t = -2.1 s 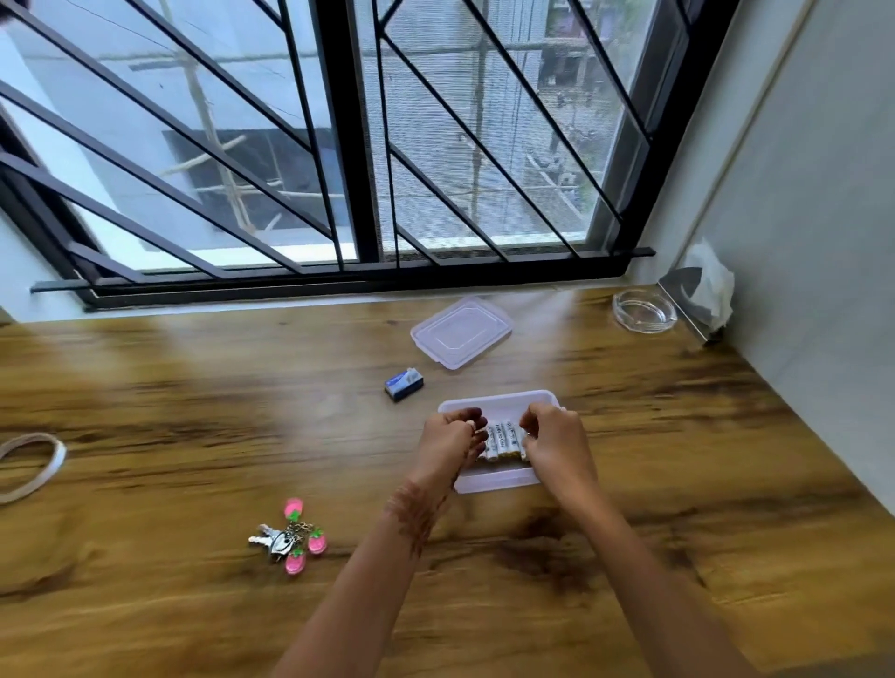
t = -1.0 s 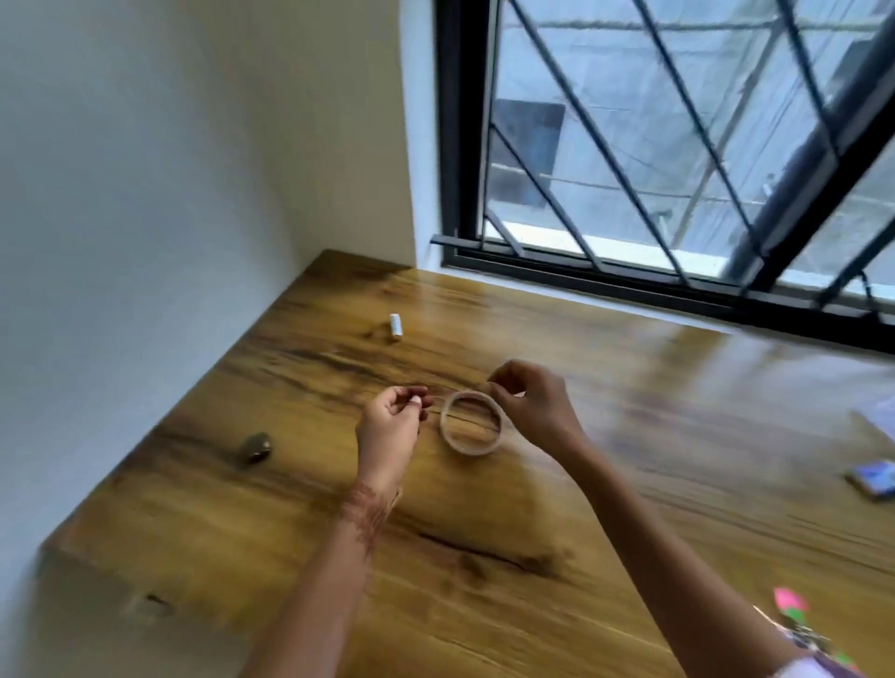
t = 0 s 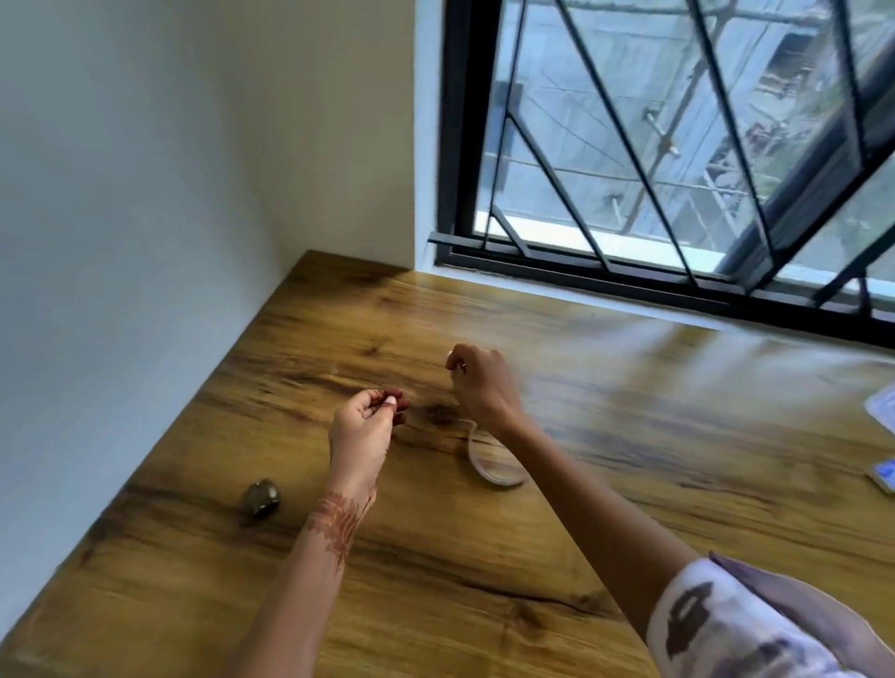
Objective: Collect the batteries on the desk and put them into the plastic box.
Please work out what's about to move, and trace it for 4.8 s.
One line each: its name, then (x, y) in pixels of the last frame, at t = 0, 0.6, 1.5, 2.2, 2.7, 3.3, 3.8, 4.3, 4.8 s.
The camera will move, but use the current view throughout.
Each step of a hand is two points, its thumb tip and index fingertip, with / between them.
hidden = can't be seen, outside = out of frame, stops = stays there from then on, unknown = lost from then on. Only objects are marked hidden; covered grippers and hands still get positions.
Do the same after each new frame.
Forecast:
white cylindrical battery: (460, 365) (809, 447) hidden hidden hidden hidden hidden hidden hidden
translucent plastic lid: (884, 408) (884, 408) (884, 408) (884, 408) outside outside outside outside outside
left hand: (387, 398)/(402, 390) (742, 441)/(759, 438) outside outside outside outside outside outside/(894, 572) outside
right hand: (463, 365)/(447, 362) (813, 458)/(815, 455) outside outside outside outside outside outside outside

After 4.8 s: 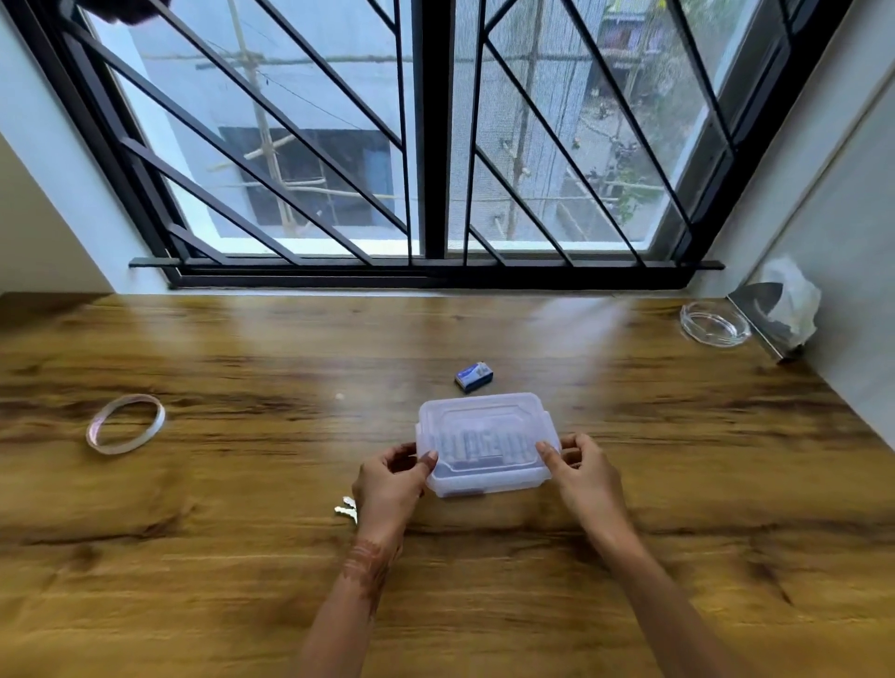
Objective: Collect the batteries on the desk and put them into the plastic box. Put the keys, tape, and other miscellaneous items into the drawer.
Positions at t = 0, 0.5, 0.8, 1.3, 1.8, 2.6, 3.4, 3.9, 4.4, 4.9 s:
clear plastic box with red latches: (487, 463) (486, 461) (484, 459) (484, 458) (579, 434) (839, 420) (845, 415) (816, 403) stops
translucent plastic lid: (485, 438) (486, 437) (485, 437) (486, 436) (590, 412) (861, 404) (861, 400) (823, 390) stops
left hand: (436, 452)/(418, 442) (435, 453)/(426, 450) (429, 450)/(425, 449) (430, 448)/(433, 467) (528, 402)/(526, 388) (826, 416)/(836, 395) (802, 409)/(776, 399) (613, 399)/(618, 388) (280, 447)/(293, 435) outside
right hand: (539, 437)/(551, 443) (534, 443)/(551, 434) (540, 438)/(548, 426) (544, 436)/(540, 439) (650, 442)/(651, 452) (883, 445)/(872, 454) (871, 431)/outside (644, 386)/(661, 376) (345, 453)/(352, 441) (12, 655)/(18, 644)

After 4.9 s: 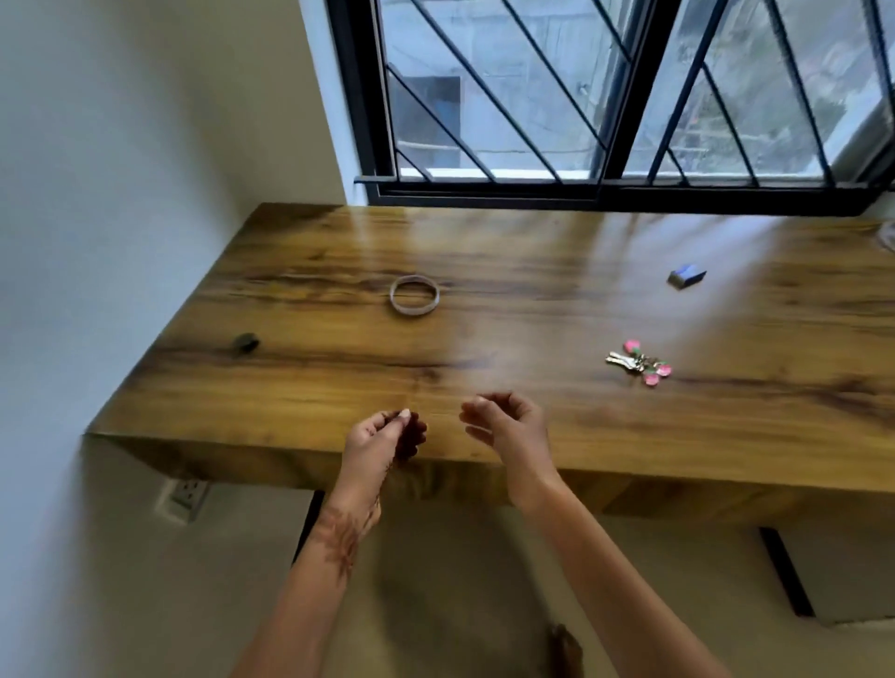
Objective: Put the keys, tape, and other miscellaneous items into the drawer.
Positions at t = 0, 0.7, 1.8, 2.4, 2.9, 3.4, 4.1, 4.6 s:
roll of clear tape: (414, 295) (414, 295) (414, 295) (414, 295) (414, 295) (414, 295) (414, 295) (423, 321)
wooden drawer: (378, 472) (377, 477) (370, 484) (372, 491) (366, 509) (356, 542) stops
left hand: (406, 412)/(420, 416) (344, 465)/(388, 473) (391, 521)/(368, 475) (375, 632)/(352, 557) outside (359, 665)/(335, 565) (421, 331)/(397, 297) (421, 339)/(407, 326)
right hand: (475, 399)/(471, 396) (510, 472)/(492, 478) (482, 531)/(518, 485) (485, 631)/(515, 565) outside (495, 632)/(531, 583) (630, 363)/(662, 364) (644, 359)/(649, 361)

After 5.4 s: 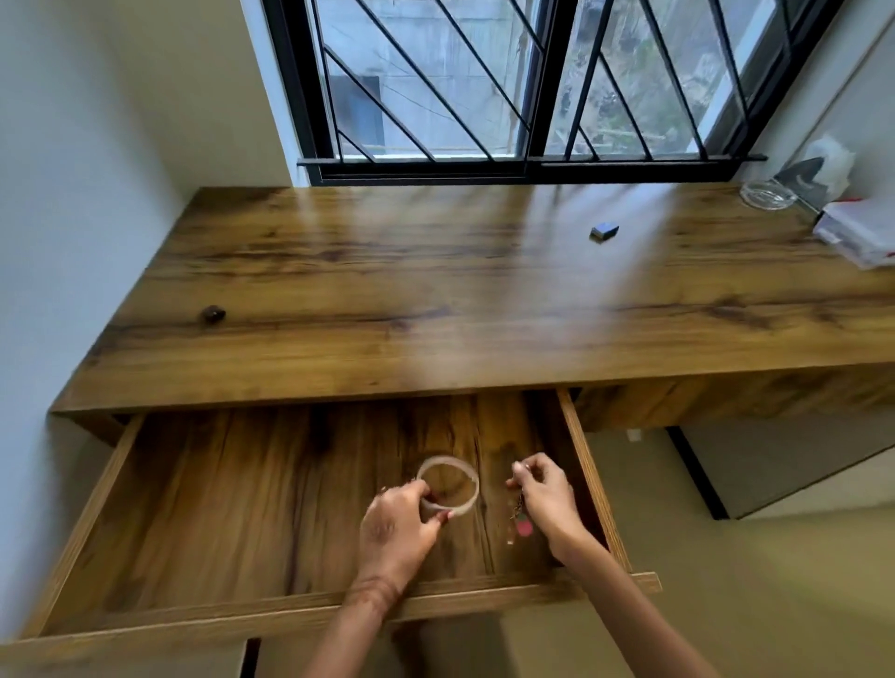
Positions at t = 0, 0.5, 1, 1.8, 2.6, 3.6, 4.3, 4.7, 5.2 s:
keys with pink strawberry keychain: (520, 512) (499, 502) (495, 492) stops
small blue and white box: (604, 232) (604, 232) (604, 232) (604, 224) (506, 311) (350, 502) (326, 503) stops
small dark round clip: (213, 315) (213, 315) (213, 315) (213, 315) (213, 315) (213, 315) (206, 313) (232, 382) (271, 481)
left hand: (451, 504)/(437, 483) (436, 495)/(424, 473) (435, 357)/(430, 336) (468, 296)/(439, 264) (442, 344)/(420, 304) (285, 533)/(259, 498) (145, 499)/(88, 455) (145, 498)/(87, 452) (150, 504)/(96, 454)
right hand: (518, 464)/(513, 474) (496, 467)/(500, 460) (506, 339)/(507, 348) (569, 231)/(602, 223) (500, 320)/(507, 308) (336, 506)/(348, 496) (188, 339)/(198, 310) (217, 335)/(218, 333) (263, 485)/(283, 476)

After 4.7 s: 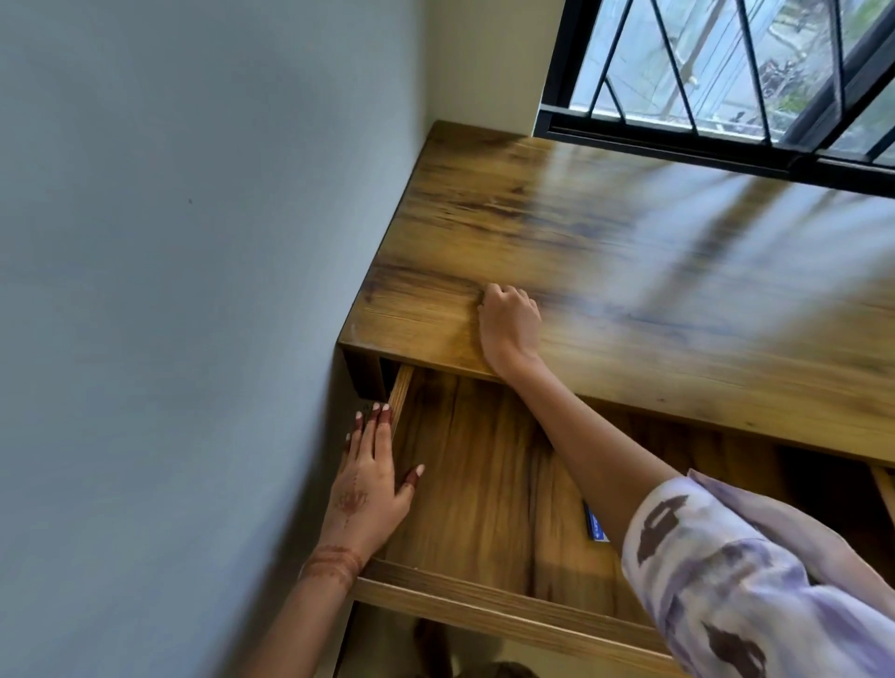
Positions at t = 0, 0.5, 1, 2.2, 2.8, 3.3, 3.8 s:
small dark round clip: (492, 353) (522, 468) (514, 497) (538, 491) hidden hidden hidden
wooden drawer: (573, 517) (573, 517) (573, 517) (604, 517) (589, 438) (580, 432) (577, 427)
left hand: (423, 456)/(380, 395) (420, 461)/(381, 397) (425, 468)/(381, 407) (535, 612)/(527, 518) (544, 441)/(543, 375) (539, 399)/(537, 369) (523, 388)/(534, 372)
right hand: (494, 301)/(490, 297) (515, 470)/(531, 465) (517, 494)/(540, 496) (689, 648)/(706, 586) (674, 487)/(689, 424) (690, 439)/(723, 390) (698, 422)/(722, 388)

